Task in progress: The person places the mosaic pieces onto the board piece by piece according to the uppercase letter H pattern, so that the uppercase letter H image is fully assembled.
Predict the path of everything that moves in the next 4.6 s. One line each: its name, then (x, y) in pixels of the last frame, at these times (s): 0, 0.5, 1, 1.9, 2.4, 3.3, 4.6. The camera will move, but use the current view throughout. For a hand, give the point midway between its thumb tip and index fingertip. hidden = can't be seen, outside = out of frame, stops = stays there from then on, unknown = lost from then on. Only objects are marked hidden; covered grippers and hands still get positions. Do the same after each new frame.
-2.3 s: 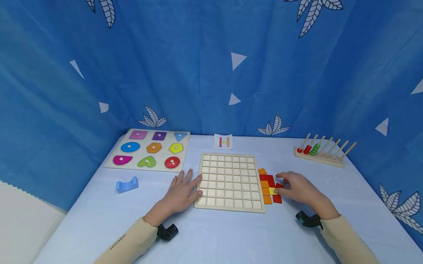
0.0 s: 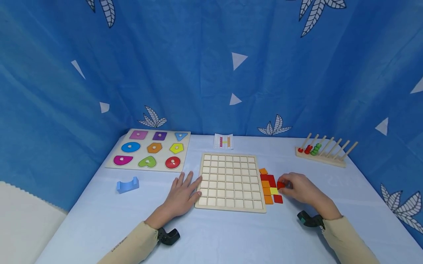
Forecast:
red square mosaic tile: (281, 185) (261, 171) (231, 163) (222, 162) stops
right hand: (279, 191) (260, 176) (230, 167) (220, 166) (220, 166) (219, 166) (261, 172)

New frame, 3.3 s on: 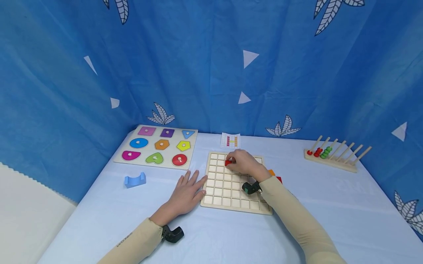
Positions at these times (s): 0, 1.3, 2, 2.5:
right hand: (226, 165) (269, 173) (275, 179) (271, 179)

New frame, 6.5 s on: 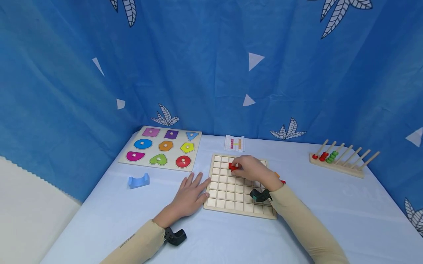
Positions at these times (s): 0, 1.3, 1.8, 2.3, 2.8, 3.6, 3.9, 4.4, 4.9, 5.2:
right hand: (232, 172) (229, 173) (230, 174) (254, 174) (278, 180) (286, 185) (284, 183) stops

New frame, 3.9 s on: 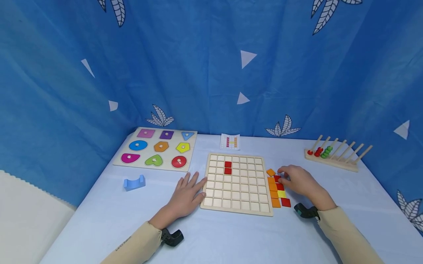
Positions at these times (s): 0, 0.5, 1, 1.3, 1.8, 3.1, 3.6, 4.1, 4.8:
red square mosaic tile: (278, 178) (277, 178) (278, 178) (278, 178) (278, 177) (279, 175) (271, 174) (254, 171) (234, 172)
right hand: (279, 181) (279, 182) (278, 183) (277, 182) (277, 181) (277, 181) (269, 178) (253, 176) (233, 177)

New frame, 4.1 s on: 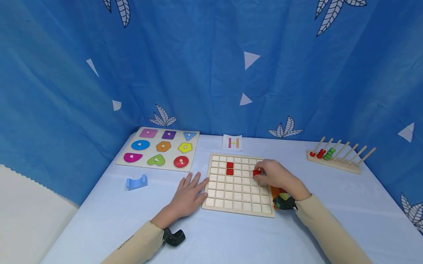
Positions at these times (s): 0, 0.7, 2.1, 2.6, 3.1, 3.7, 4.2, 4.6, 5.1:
red square mosaic tile: (256, 172) (236, 173) (230, 176) stops
right hand: (255, 177) (235, 178) (228, 181) (228, 181) (229, 182) (230, 181) (252, 180) (273, 185) (282, 190)

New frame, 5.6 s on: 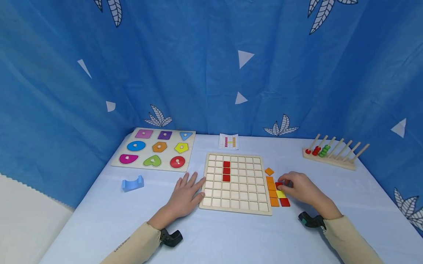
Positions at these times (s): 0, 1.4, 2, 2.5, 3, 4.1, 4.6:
red square mosaic tile: (280, 185) (280, 183) (281, 183) (282, 182) (279, 180) (237, 180) (229, 182)
right hand: (279, 188) (279, 186) (280, 186) (280, 186) (277, 184) (235, 184) (227, 186)

